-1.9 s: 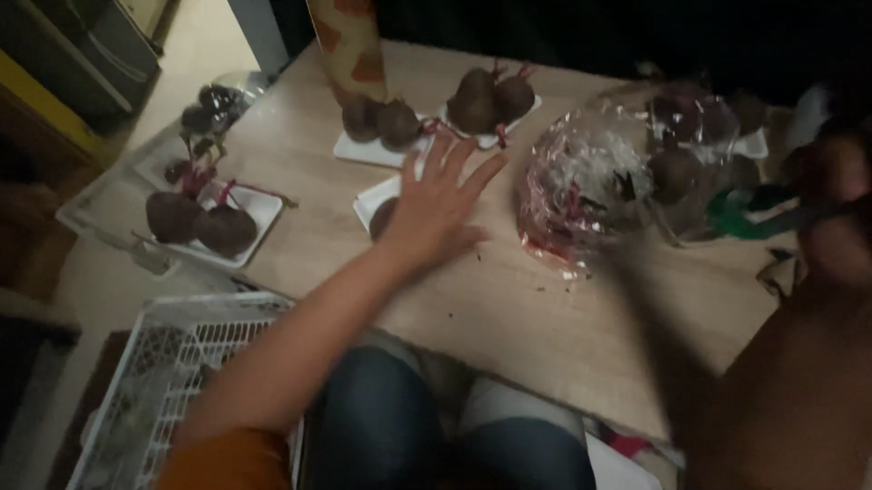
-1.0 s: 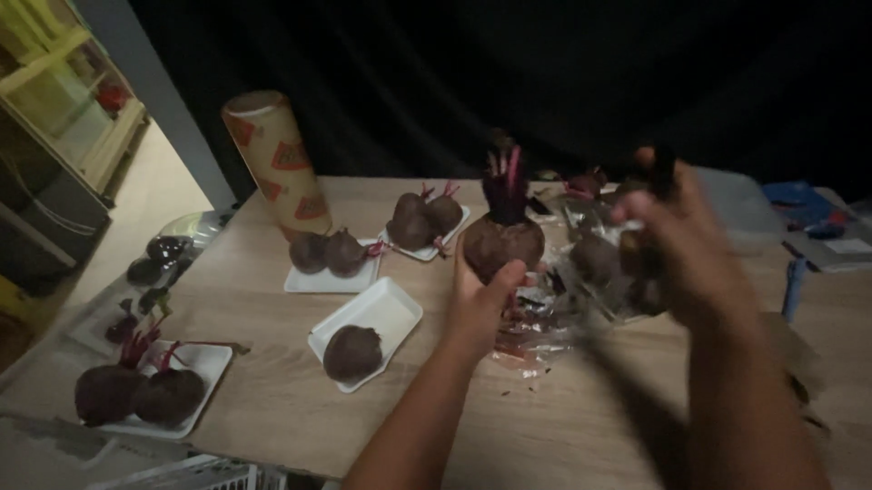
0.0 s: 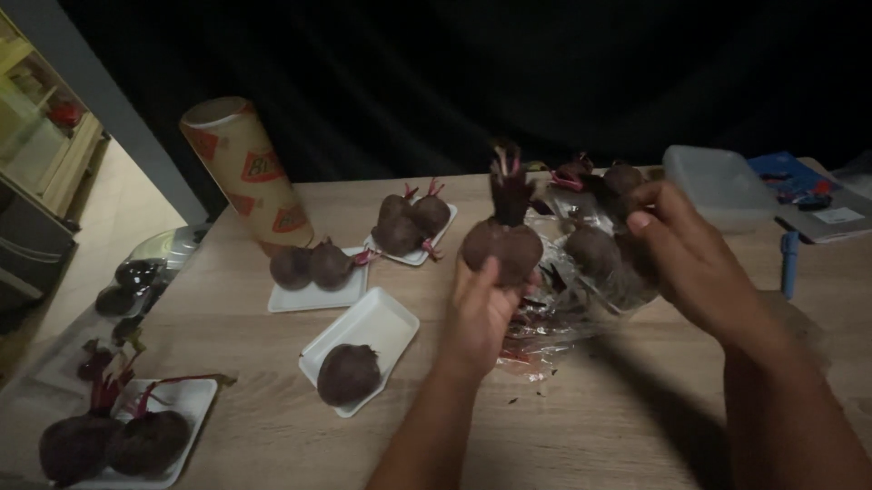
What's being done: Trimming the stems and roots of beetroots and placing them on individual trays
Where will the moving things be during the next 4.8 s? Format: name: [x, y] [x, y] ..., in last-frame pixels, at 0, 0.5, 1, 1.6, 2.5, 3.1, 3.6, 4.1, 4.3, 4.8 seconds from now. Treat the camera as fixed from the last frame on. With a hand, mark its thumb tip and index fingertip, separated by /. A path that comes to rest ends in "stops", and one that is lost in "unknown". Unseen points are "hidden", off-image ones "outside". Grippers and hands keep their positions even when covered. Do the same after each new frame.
green-handled utility knife: [646, 231] [640, 222] [634, 226] [625, 239] [632, 237] [632, 237] [628, 243] [578, 251] [574, 252] [569, 259]
left hand: [499, 262]/[493, 229] [552, 284]/[489, 225] [549, 283]/[486, 229] [544, 279]/[480, 230] [535, 280]/[478, 229] [531, 275]/[475, 228] [542, 282]/[481, 222] [534, 279]/[479, 220] [538, 279]/[475, 226] [529, 275]/[464, 229]
right hand: [640, 217]/[627, 219] [631, 234]/[638, 219] [625, 230]/[626, 228] [615, 249]/[614, 240] [626, 245]/[623, 238] [627, 246]/[626, 243] [622, 255]/[617, 242] [575, 269]/[575, 244] [568, 269]/[574, 241] [555, 268]/[566, 259]

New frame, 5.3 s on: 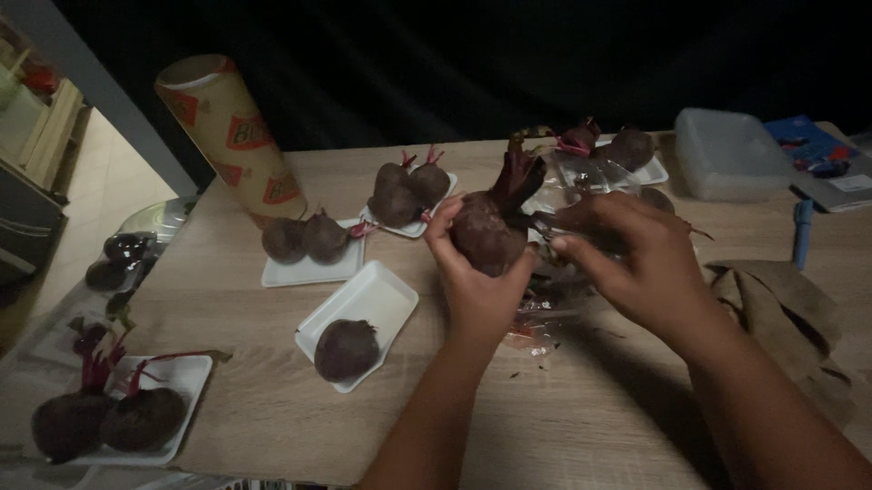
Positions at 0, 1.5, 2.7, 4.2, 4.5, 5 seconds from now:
large beetroot with red stems: [489, 230] [503, 238] [506, 236] [489, 232] [494, 232] [496, 234]
green-handled utility knife: [572, 230] [580, 227] [604, 226] [571, 224] [572, 221] [583, 217]
left hand: [528, 248]/[461, 207] [549, 254]/[475, 210] [544, 253]/[482, 209] [504, 251]/[460, 208] [506, 249]/[464, 211] [503, 242]/[476, 213]
right hand: [556, 242]/[565, 225] [559, 232]/[565, 216] [584, 235]/[589, 221] [553, 236]/[558, 219] [555, 234]/[560, 218] [565, 231]/[575, 205]

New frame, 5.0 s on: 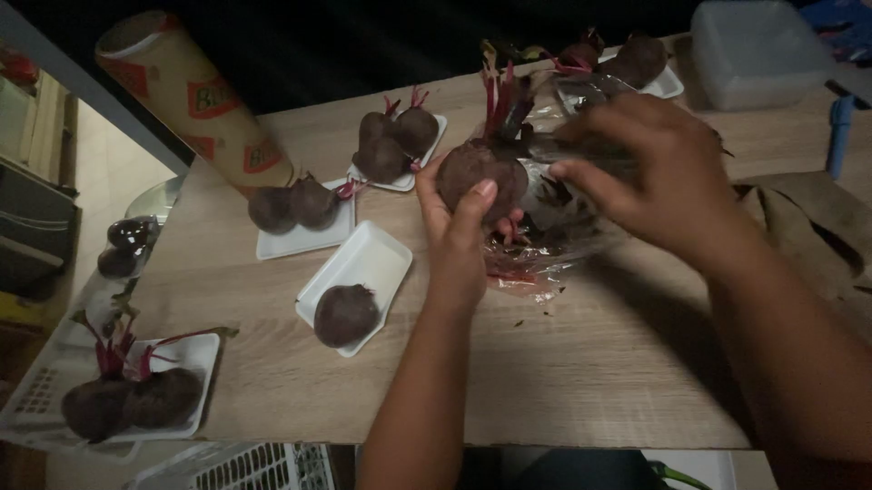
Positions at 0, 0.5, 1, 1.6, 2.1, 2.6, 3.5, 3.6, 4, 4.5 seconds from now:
green-handled utility knife: [575, 150] [617, 157] [612, 132] [603, 126] [605, 139] [578, 148] [608, 131] [605, 137] [575, 146] [573, 146]
left hand: [488, 189]/[458, 159] [530, 199]/[454, 147] [499, 191]/[467, 140] [418, 172]/[514, 161] [493, 182]/[464, 151] [459, 174]/[491, 161] [446, 173]/[527, 182] [440, 172]/[524, 181] [413, 170]/[516, 189] [425, 173]/[518, 181]
right hand: [555, 168]/[566, 137] [615, 172]/[639, 159] [612, 154]/[626, 120] [604, 145]/[616, 117] [597, 147]/[601, 136] [576, 162]/[590, 149] [592, 140]/[602, 127] [591, 150]/[598, 135] [588, 148]/[587, 159] [584, 146]/[584, 161]

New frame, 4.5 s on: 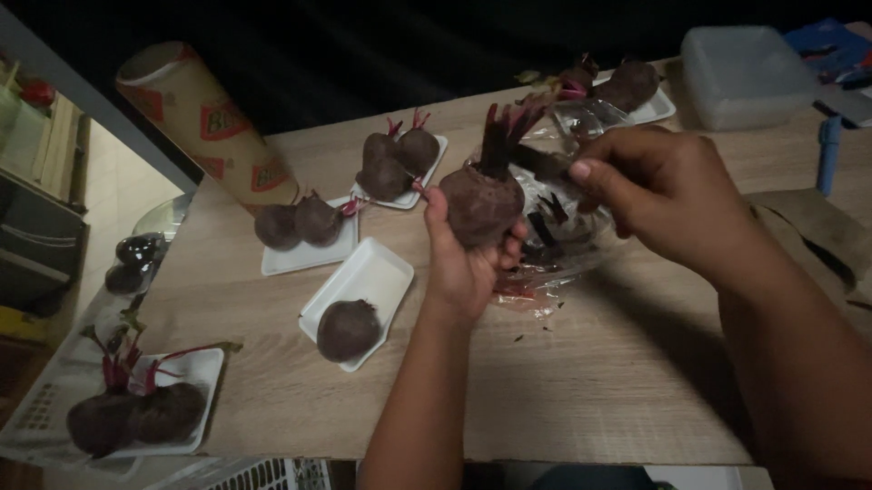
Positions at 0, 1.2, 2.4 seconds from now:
left hand: [425, 194]/[515, 201] [471, 197]/[465, 175] [443, 202]/[493, 198]
right hand: [575, 169]/[576, 183] [566, 185]/[580, 162] [549, 198]/[555, 180]

